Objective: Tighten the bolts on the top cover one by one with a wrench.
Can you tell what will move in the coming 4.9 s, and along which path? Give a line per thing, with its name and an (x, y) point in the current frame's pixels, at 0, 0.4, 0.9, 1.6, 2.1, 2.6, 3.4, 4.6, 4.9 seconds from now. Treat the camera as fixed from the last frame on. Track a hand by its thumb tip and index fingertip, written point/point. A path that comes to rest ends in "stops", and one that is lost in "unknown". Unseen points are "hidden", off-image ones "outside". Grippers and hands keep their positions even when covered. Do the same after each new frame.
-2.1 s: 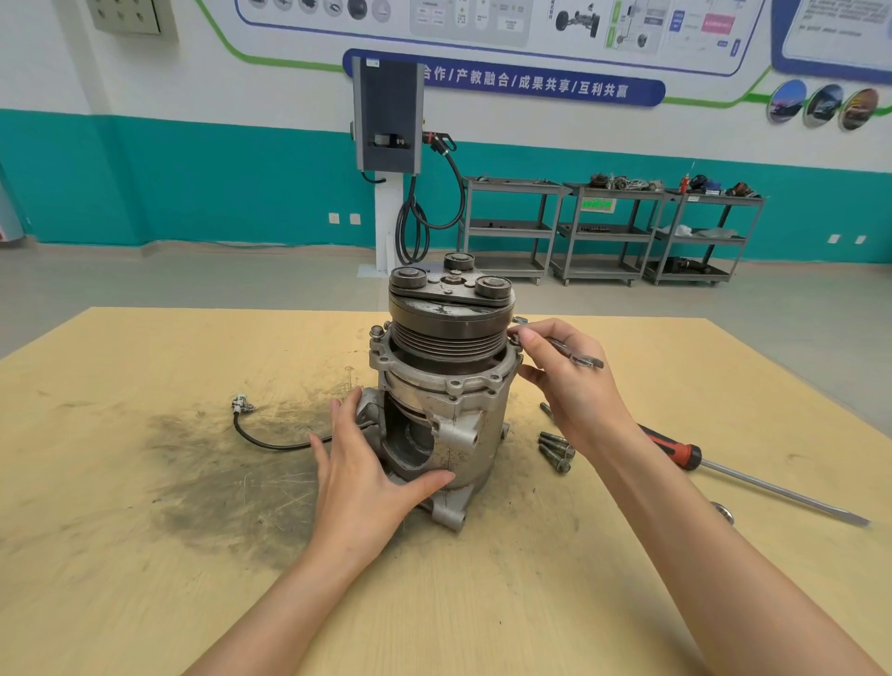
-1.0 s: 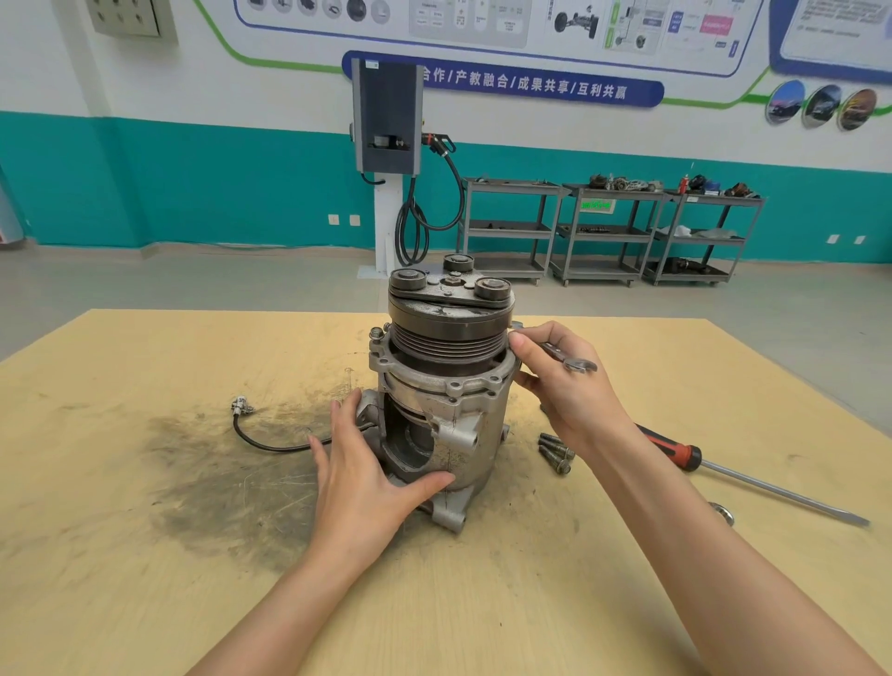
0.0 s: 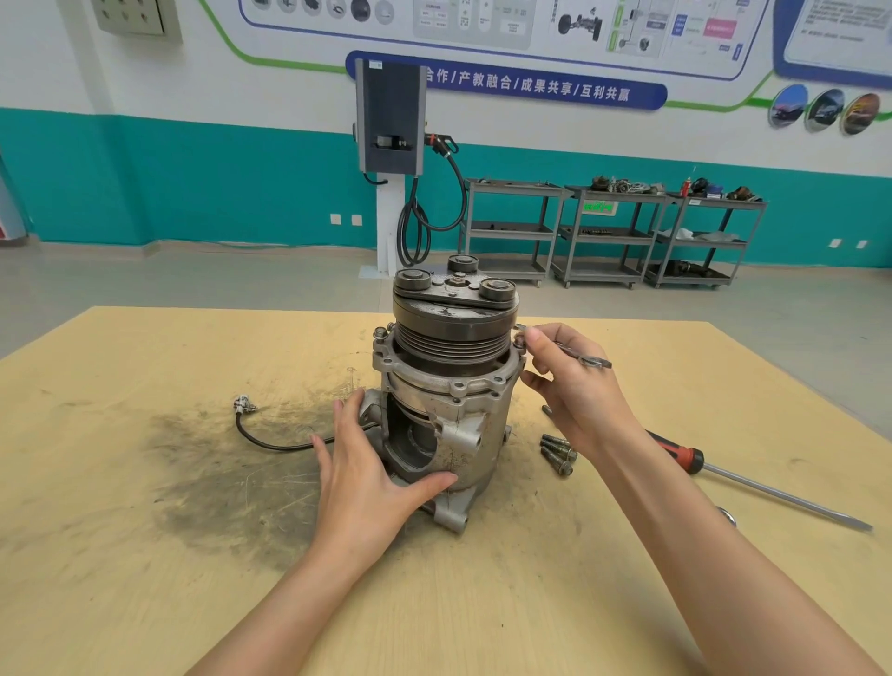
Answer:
silver open-end wrench: (564, 350) (559, 352) (559, 353) (566, 354) (561, 357) (572, 357) (568, 369) (586, 324) (597, 330)
right hand: (520, 333)/(516, 339) (514, 335)/(520, 347) (516, 337)/(518, 348) (527, 334)/(518, 349) (513, 340)/(515, 347) (531, 339)/(511, 335) (523, 342)/(517, 346) (602, 297)/(571, 318) (606, 304)/(566, 327)

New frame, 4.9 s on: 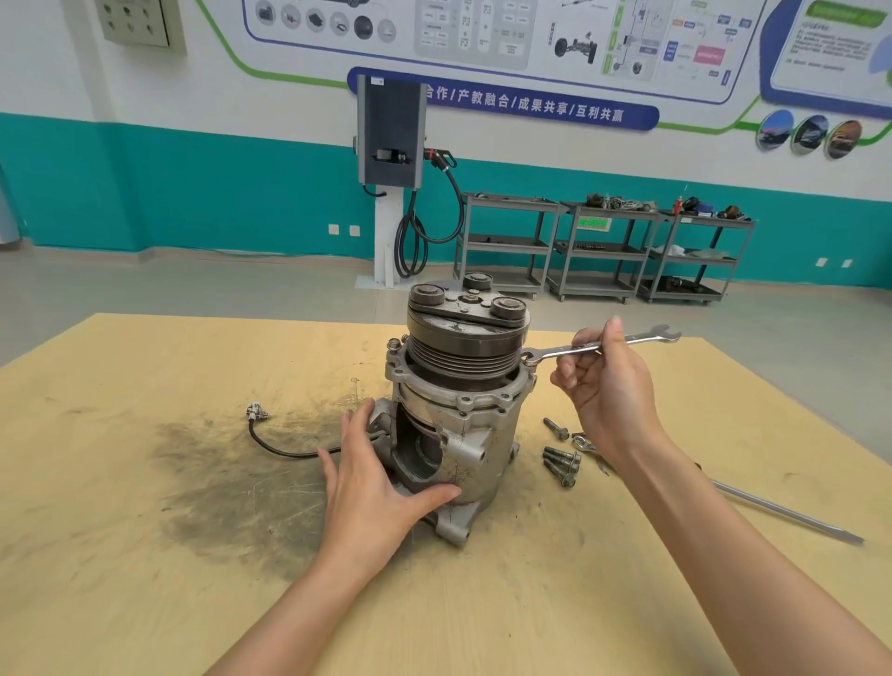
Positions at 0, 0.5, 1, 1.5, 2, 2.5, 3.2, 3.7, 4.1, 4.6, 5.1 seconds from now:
silver open-end wrench: (601, 346) (574, 332) (548, 329) (587, 354) (572, 341) (553, 332) (572, 339) (565, 335) (572, 342) (572, 331) (570, 393)
right hand: (608, 321)/(571, 342) (580, 305)/(559, 332) (546, 303)/(539, 328) (588, 335)/(566, 353) (569, 322)/(555, 339) (547, 312)/(535, 330) (567, 322)/(556, 337) (554, 316)/(546, 333) (564, 324)/(556, 340) (567, 314)/(557, 328) (556, 363)/(554, 386)

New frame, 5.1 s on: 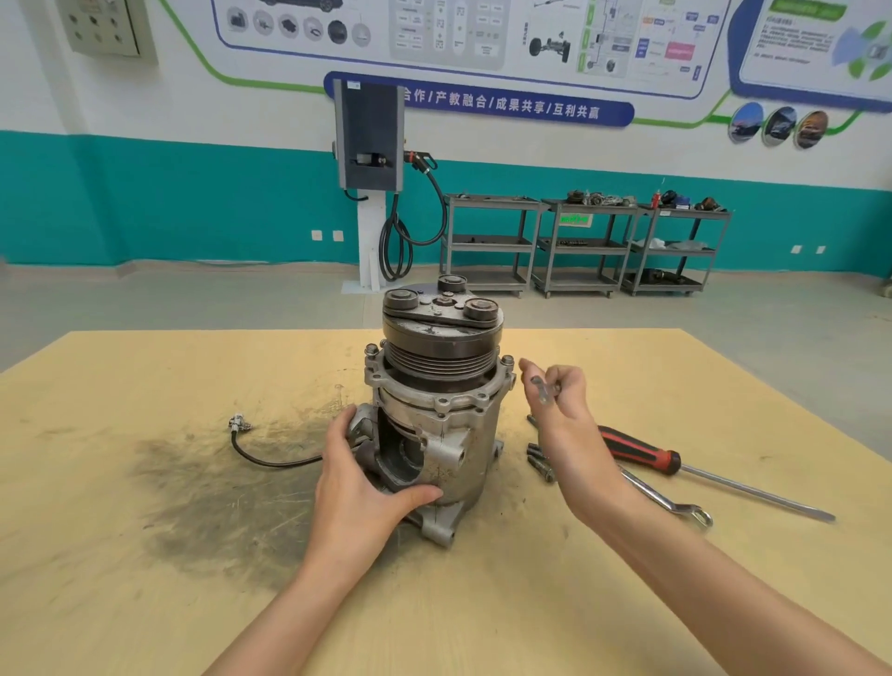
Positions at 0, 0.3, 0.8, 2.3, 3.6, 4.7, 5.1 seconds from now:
silver open-end wrench: (546, 389) (544, 383) (547, 353) (586, 415) (576, 403) (542, 373) (553, 379)
steel hex bolt: (531, 420) (531, 420) (531, 420) (531, 420) (548, 397) (499, 363) (504, 365)
left hand: (446, 492)/(355, 400) (447, 495)/(357, 402) (453, 491)/(337, 421) (450, 492)/(362, 429) stops
right hand: (531, 361)/(531, 383) (527, 363)/(516, 382) (514, 339)/(491, 355) (572, 418)/(564, 421) (552, 402)/(545, 397) (489, 352)/(508, 369) (503, 361)/(504, 373)

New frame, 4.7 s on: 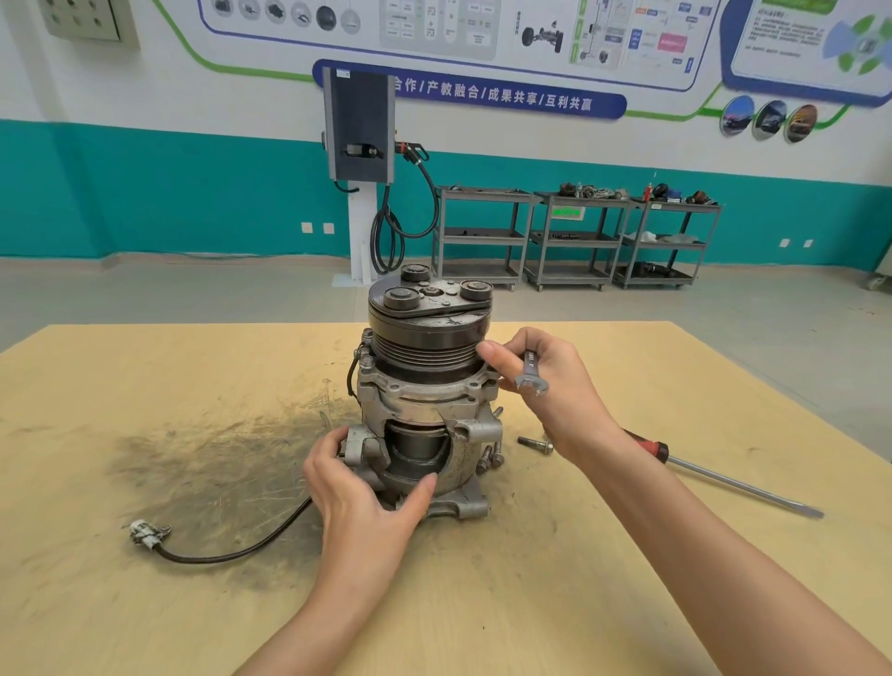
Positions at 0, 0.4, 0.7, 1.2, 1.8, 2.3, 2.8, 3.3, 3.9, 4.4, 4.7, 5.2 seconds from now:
silver open-end wrench: (531, 367) (542, 373) (546, 374) (548, 395) (537, 402) (537, 394) (536, 389) stops
right hand: (477, 345)/(496, 363) (491, 355)/(493, 367) (497, 349)/(491, 346) (501, 366)/(499, 359) (494, 373)/(499, 336) (494, 362)/(485, 351) (490, 362)/(486, 356) (488, 361)/(485, 359) (491, 362)/(486, 359) (492, 362)/(485, 357) (486, 361)/(495, 366) (490, 363)/(491, 363)

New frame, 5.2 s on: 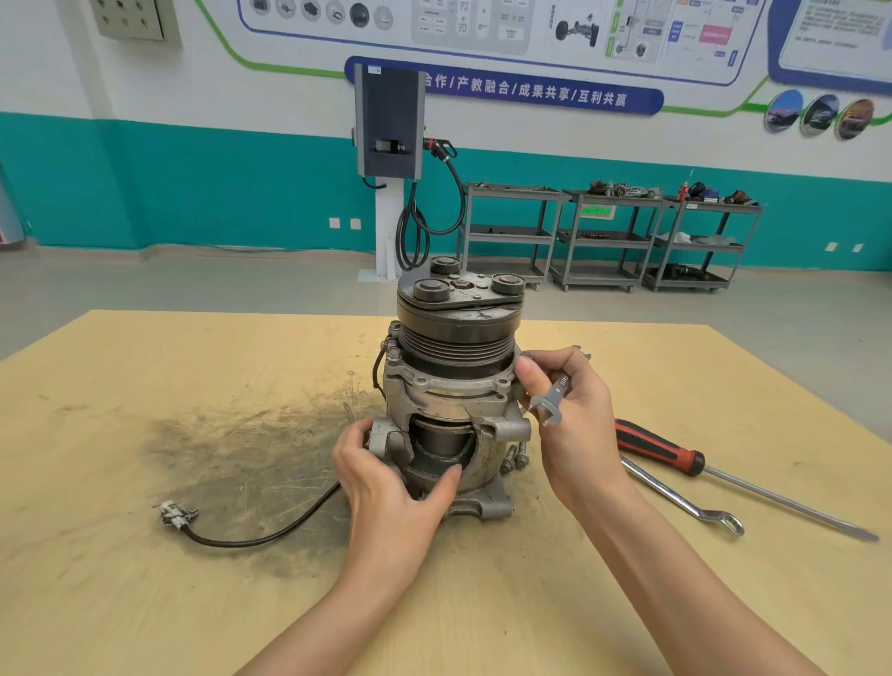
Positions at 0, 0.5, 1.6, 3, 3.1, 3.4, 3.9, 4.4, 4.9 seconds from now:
silver open-end wrench: (560, 385) (559, 382) (628, 372) (587, 337) (603, 353) (625, 396) (639, 357) (633, 371) (632, 361)
right hand: (519, 359)/(520, 360) (518, 358)/(515, 360) (629, 333)/(588, 355) (570, 325)/(550, 339) (581, 339)/(554, 349) (570, 365)/(560, 371) (615, 333)/(570, 349) (576, 342)/(559, 359) (613, 337)/(566, 353)

